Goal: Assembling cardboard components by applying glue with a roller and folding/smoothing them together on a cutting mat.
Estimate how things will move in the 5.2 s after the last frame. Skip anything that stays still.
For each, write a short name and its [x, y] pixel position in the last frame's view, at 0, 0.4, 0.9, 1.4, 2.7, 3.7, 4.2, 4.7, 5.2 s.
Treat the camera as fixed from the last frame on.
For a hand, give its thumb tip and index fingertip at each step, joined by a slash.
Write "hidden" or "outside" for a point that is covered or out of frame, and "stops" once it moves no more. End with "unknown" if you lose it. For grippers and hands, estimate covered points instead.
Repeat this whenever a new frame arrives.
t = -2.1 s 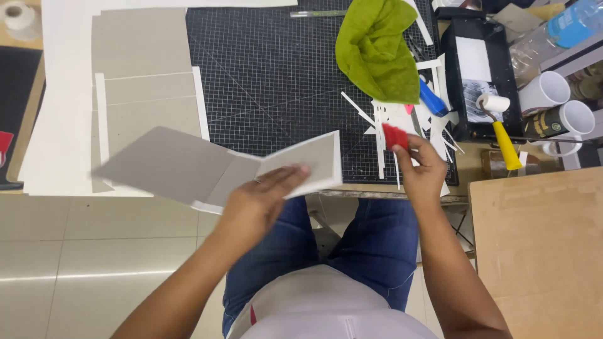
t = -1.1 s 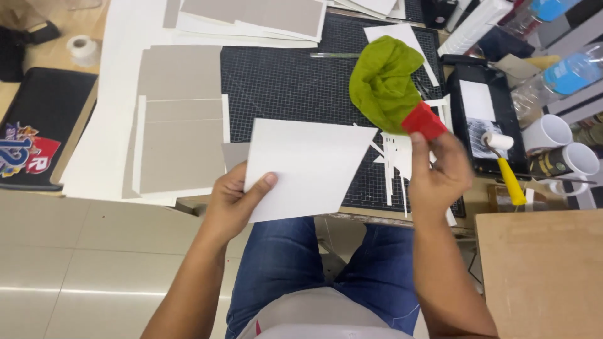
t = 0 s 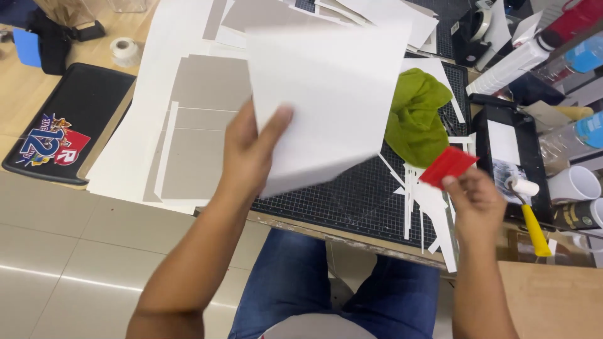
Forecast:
white-covered cardboard cover: [320, 104] [316, 76] [309, 38] stops
grey cardboard with white flaps: [207, 122] [207, 122] [214, 123] [214, 155] [396, 185] [357, 199] [351, 203] [322, 181] [321, 180]
red plastic squeegee: [448, 168] [416, 184] [419, 188] [418, 187] stops
right hand: [446, 179]/[453, 168] [417, 194]/[421, 181] [419, 194]/[431, 177] [363, 209]/[375, 189] [425, 206]/[481, 179] [375, 201]/[409, 174] [393, 180]/[387, 160] [417, 187]/[429, 180] [411, 192]/[425, 186]

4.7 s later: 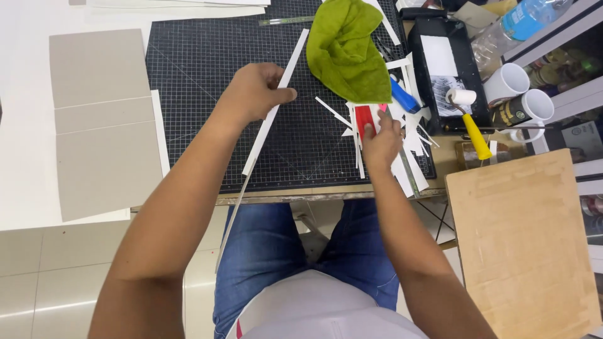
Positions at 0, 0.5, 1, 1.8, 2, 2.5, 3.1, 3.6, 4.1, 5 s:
grey cardboard with white flaps: [258, 146] [257, 145] [258, 138] [261, 145] [259, 147] [261, 153] [267, 148] [265, 146] [273, 153] [319, 141]
red plastic squeegee: [365, 121] [365, 121] [311, 78] [296, 40] [275, 91] [271, 136] [273, 109] [329, 25] [372, 121] [380, 128]
left hand: [293, 97]/[286, 83] [286, 94]/[281, 83] [287, 93]/[283, 82] [291, 113]/[285, 108] [279, 126]/[274, 113] [282, 124]/[280, 110] [278, 120]/[277, 112] [277, 123]/[282, 112] [291, 125]/[292, 114] [296, 114]/[289, 89]
right hand: [365, 126]/[375, 115] [362, 131]/[375, 121] [324, 93]/[327, 61] [308, 54]/[300, 18] [292, 97]/[280, 66] [287, 152]/[272, 130] [291, 116]/[279, 90] [336, 43]/[335, 7] [375, 131]/[383, 110] [359, 147]/[345, 115]

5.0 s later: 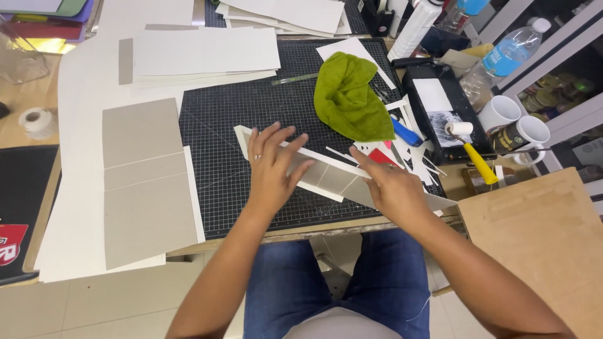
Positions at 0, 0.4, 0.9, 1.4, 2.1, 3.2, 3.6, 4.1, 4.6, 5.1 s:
grey cardboard with white flaps: [334, 179] [329, 179] [330, 178] [336, 178] [343, 179] [345, 174] [343, 171] [343, 176] [339, 176] [327, 175]
yellow-handled glue roller: [473, 153] [473, 153] [473, 153] [473, 153] [471, 148] [456, 123] [474, 124] [462, 131] [514, 158] [390, 185]
left hand: [312, 157]/[305, 138] [318, 157]/[311, 152] [304, 137]/[294, 142] [329, 156]/[325, 140] [325, 161]/[323, 149] [328, 158]/[324, 148] [327, 157]/[325, 145] [327, 159]/[325, 147] [324, 156]/[323, 153] [314, 140]/[321, 133]
right hand: [370, 181]/[355, 154] [331, 174]/[333, 166] [347, 165]/[337, 155] [360, 167]/[350, 156] [467, 165]/[482, 154] [458, 133]/[455, 123] [473, 134]/[471, 125] [463, 142]/[465, 131] [507, 177]/[513, 170] [422, 199]/[407, 183]

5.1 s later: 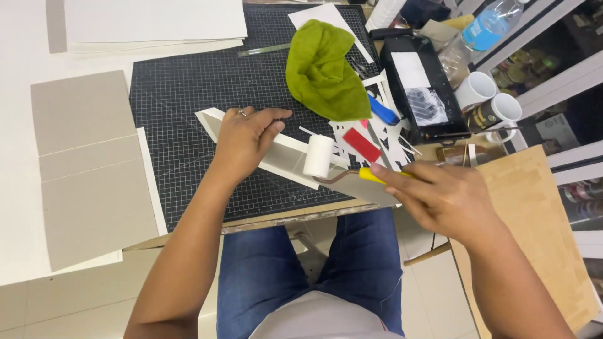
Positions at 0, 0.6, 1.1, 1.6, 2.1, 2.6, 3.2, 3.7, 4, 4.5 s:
yellow-handled glue roller: [363, 173] [368, 170] [348, 163] [365, 155] [383, 159] [410, 160] [341, 167] [316, 163] [277, 152] [277, 154]
left hand: [281, 122]/[289, 115] [272, 112]/[283, 93] [272, 111]/[282, 95] [269, 113]/[282, 92] [269, 115]/[282, 99] [268, 116]/[280, 95] [243, 107]/[254, 79] [219, 107]/[216, 68] [225, 129]/[228, 113] [230, 129]/[227, 112]
right hand: [396, 187]/[380, 171] [398, 188]/[382, 165] [379, 177]/[363, 160] [398, 174]/[385, 150] [413, 175]/[400, 153] [435, 179]/[425, 154] [380, 179]/[361, 158] [358, 172]/[340, 154] [325, 161]/[308, 140] [332, 165]/[313, 154]

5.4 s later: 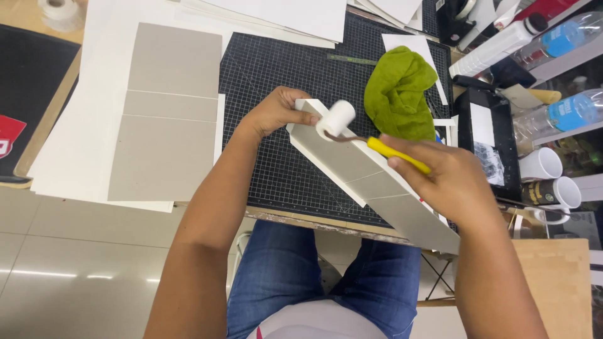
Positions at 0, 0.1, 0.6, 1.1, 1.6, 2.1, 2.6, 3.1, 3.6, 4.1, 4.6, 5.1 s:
grey cardboard with white flaps: [366, 177] [364, 177] [362, 178] [365, 177] [377, 180] [379, 177] [377, 175] [377, 167] [360, 156] [319, 175] [307, 166] [315, 171]
yellow-handled glue roller: [372, 143] [352, 131] [347, 124] [350, 116] [467, 216] [471, 215] [500, 184] stops
left hand: [316, 123]/[321, 112] [315, 125]/[320, 109] [317, 129]/[320, 109] [318, 130]/[322, 109] [316, 124]/[322, 111] [318, 121]/[321, 115] [315, 121]/[320, 104] [316, 97]/[311, 73] [383, 222]/[322, 151] [265, 198]/[301, 127] [282, 160]/[304, 98] [331, 169]/[328, 107]
right hand: [389, 162]/[380, 137] [371, 152]/[364, 129] [368, 146]/[360, 129] [365, 136]/[359, 123] [488, 243]/[483, 209] [494, 242]/[488, 211] [498, 192]/[505, 184] [435, 224]/[430, 206] [344, 259]/[349, 207] [373, 150]/[426, 109] [397, 171]/[430, 149] [410, 168]/[435, 154]

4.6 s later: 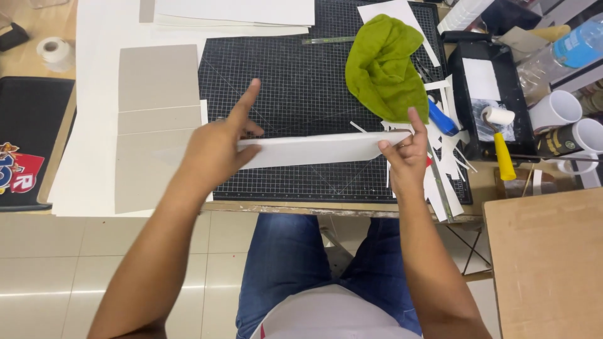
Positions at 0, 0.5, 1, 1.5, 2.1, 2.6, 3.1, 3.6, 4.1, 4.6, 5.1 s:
grey cardboard with white flaps: [283, 153] [287, 156] [301, 161] [298, 160] [294, 163] [288, 163] [281, 165] [272, 163] [271, 169] [267, 172] [263, 173]
red plastic squeegee: [428, 161] [428, 161] [428, 161] [411, 144] [402, 145] [407, 146] [327, 161] [322, 156] [287, 168] [279, 168] [318, 135]
left hand: [250, 150]/[255, 86] [298, 151]/[280, 90] [354, 167]/[362, 106] [350, 161]/[363, 115] [353, 164]/[364, 120] [352, 163]/[363, 118] [312, 166]/[324, 122] [275, 173]/[278, 117] [269, 179]/[269, 124] [246, 135]/[237, 99] [231, 119]/[237, 92]
right hand: [384, 143]/[414, 114] [388, 137]/[415, 118] [387, 142]/[417, 118] [406, 152]/[421, 144] [400, 161]/[411, 140] [400, 158]/[415, 136] [329, 173]/[341, 145] [320, 168]/[331, 138] [291, 180]/[298, 147] [280, 182]/[289, 149] [328, 153]/[343, 126]

